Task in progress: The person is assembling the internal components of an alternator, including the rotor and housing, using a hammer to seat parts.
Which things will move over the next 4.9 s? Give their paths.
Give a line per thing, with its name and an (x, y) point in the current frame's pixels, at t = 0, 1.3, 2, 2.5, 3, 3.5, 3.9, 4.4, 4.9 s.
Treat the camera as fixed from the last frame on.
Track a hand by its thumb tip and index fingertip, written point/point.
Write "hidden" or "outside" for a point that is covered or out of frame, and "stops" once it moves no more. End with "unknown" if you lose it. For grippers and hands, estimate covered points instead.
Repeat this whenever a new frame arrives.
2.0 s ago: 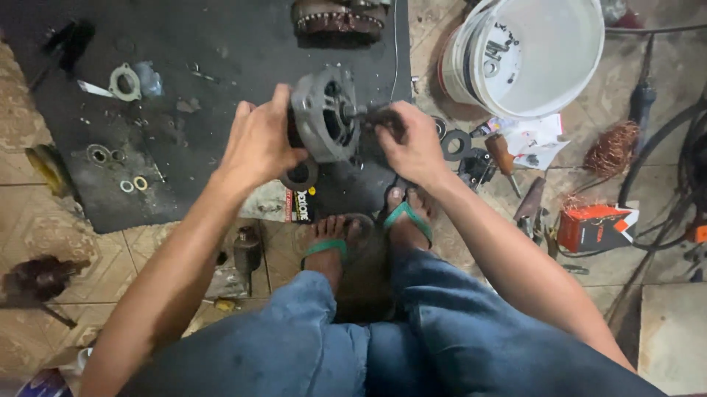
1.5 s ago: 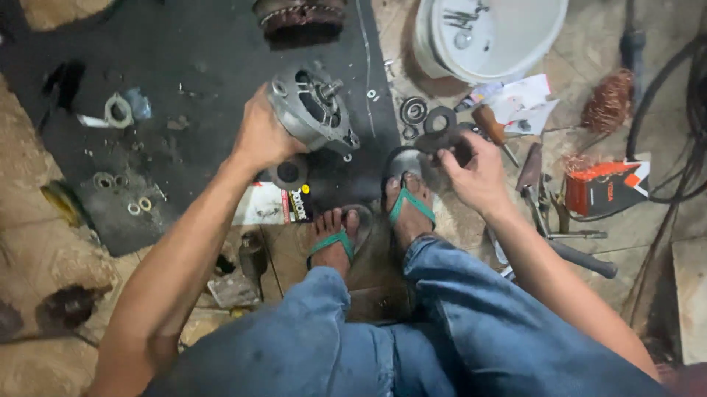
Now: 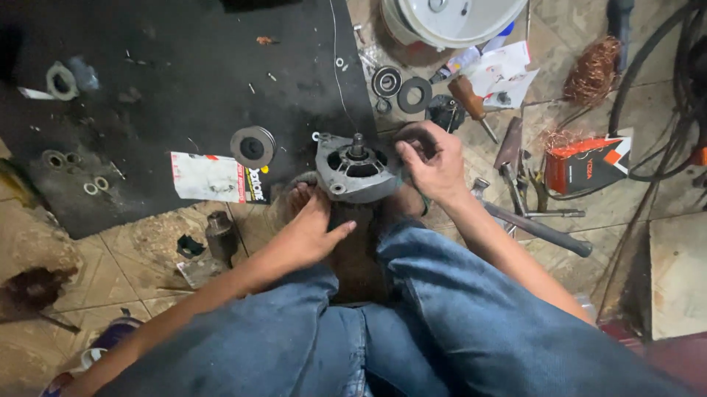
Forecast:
claw hammer: (521, 223) (521, 223) (521, 223) (510, 229) (510, 228) (501, 188) (451, 180) (445, 183) (446, 184)
left hand: (356, 222)/(333, 188) (324, 174)/(319, 163) (377, 127)/(381, 112) (348, 140)/(355, 136) (355, 148)/(364, 147) (347, 147)/(362, 146) (343, 146)/(358, 142) (344, 152)/(352, 136) (350, 145)/(361, 138)
right hand: (399, 148)/(399, 140) (391, 121)/(395, 116) (391, 134)/(388, 118) (490, 233)/(498, 215) (497, 226)/(506, 207) (500, 199)/(502, 179) (466, 192)/(457, 164) (458, 197)/(447, 165) (459, 197)/(447, 167)

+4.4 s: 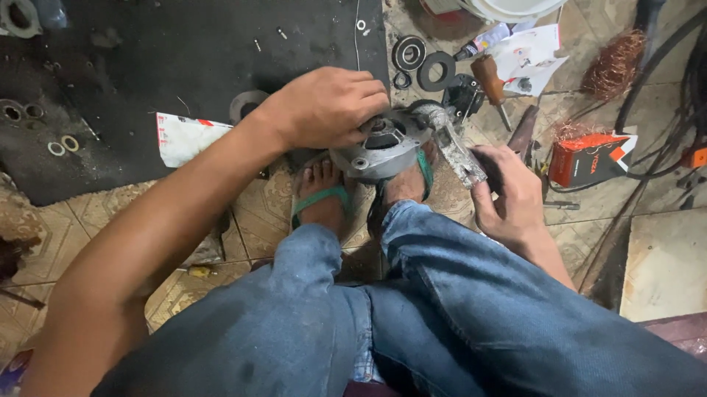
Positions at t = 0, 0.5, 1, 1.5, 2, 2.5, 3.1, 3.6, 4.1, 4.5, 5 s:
claw hammer: (481, 171) (482, 173) (479, 170) (459, 165) (448, 169) (434, 167) (490, 137) (486, 148) (485, 147) stops
small metal shaft key: hidden hidden hidden hidden hidden hidden (383, 115) (394, 139) (383, 113) (388, 101) (366, 80)
left hand: (362, 126)/(376, 108) (370, 119)/(385, 112) (369, 122)/(384, 117) (368, 119)/(384, 118) (367, 119)/(381, 121) (367, 121)/(380, 123) (377, 123)/(383, 105) (384, 150)/(385, 124) (371, 120)/(391, 86) (372, 120)/(393, 85) (369, 92)/(379, 88)
right hand: (482, 185)/(476, 150) (482, 185)/(474, 152) (474, 180)/(466, 153) (454, 171)/(448, 148) (447, 174)/(441, 146) (441, 168)/(429, 139) (486, 148)/(476, 134) (476, 156)/(465, 147) (476, 157)/(468, 158) stops

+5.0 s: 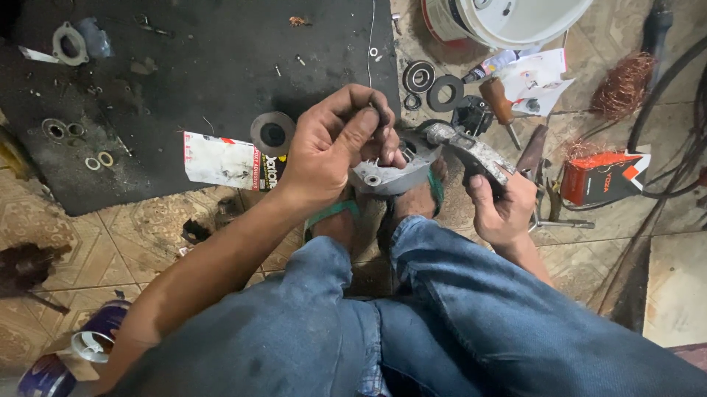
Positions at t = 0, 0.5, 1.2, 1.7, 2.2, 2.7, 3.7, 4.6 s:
claw hammer: (483, 165) (480, 165) (476, 163) (473, 163) (467, 161) (468, 160) (466, 157) (468, 172)
small metal shaft key: (373, 108) (384, 128) hidden hidden hidden hidden hidden hidden
left hand: (376, 119)/(386, 115) (378, 127)/(390, 121) (379, 137)/(382, 132) (378, 138)/(378, 139) (378, 138)/(381, 137) (370, 129)/(377, 115) (372, 126)/(386, 119) (386, 130)/(397, 124)
right hand: (477, 177)/(472, 179) (476, 173)/(470, 193) (475, 176)/(471, 162) (469, 173)/(466, 157) (464, 176)/(463, 166) (466, 174)/(464, 169) (465, 173)/(463, 166) (463, 181)/(464, 165)

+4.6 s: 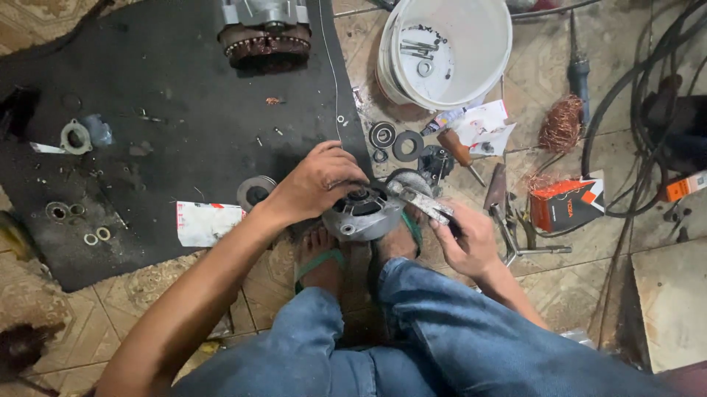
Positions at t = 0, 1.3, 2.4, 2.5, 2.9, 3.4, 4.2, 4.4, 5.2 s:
claw hammer: (435, 212) (421, 222) (417, 214) (415, 210) (426, 205) (420, 213) (419, 211) (414, 209) (425, 196)
left hand: (359, 185)/(367, 179) (358, 190)/(356, 191) (352, 188)/(357, 188) (352, 189)/(357, 189) (357, 196)/(365, 195) (358, 191)/(365, 191) (355, 189)/(361, 188) stops
right hand: (432, 220)/(431, 207) (414, 223)/(407, 203) (414, 217)/(402, 197) (415, 215)/(404, 197) (424, 212)/(418, 199) (418, 216)/(408, 197) (418, 218)/(405, 192) (416, 215)/(404, 192) (417, 203)/(414, 191)

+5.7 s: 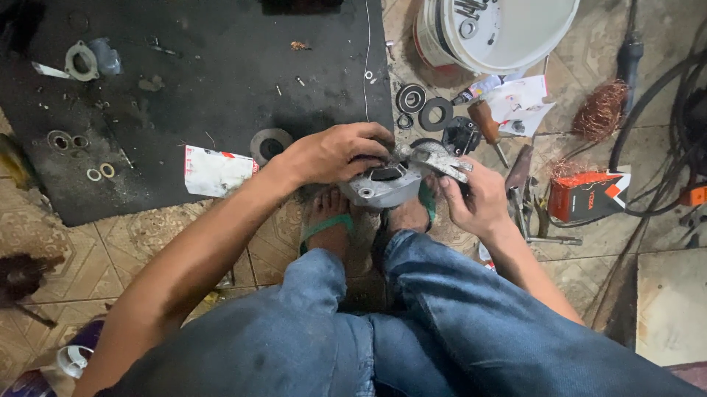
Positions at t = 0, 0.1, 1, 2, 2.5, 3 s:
alternator housing with rotor: (383, 181) (383, 181) (383, 181) (378, 179) (372, 180) (366, 168)
claw hammer: (453, 173) (452, 173) (422, 143) (407, 147) (408, 149) (405, 133)
left hand: (377, 164)/(385, 157) (379, 161)/(386, 157) (385, 141)/(388, 136) (368, 156)/(376, 146) (368, 158)/(364, 161) (367, 143)/(358, 147)
right hand: (441, 179)/(443, 172) (443, 178)/(444, 174) (397, 153)/(402, 153) (394, 156)/(415, 161) (392, 157)/(406, 150) (376, 152)/(393, 151)

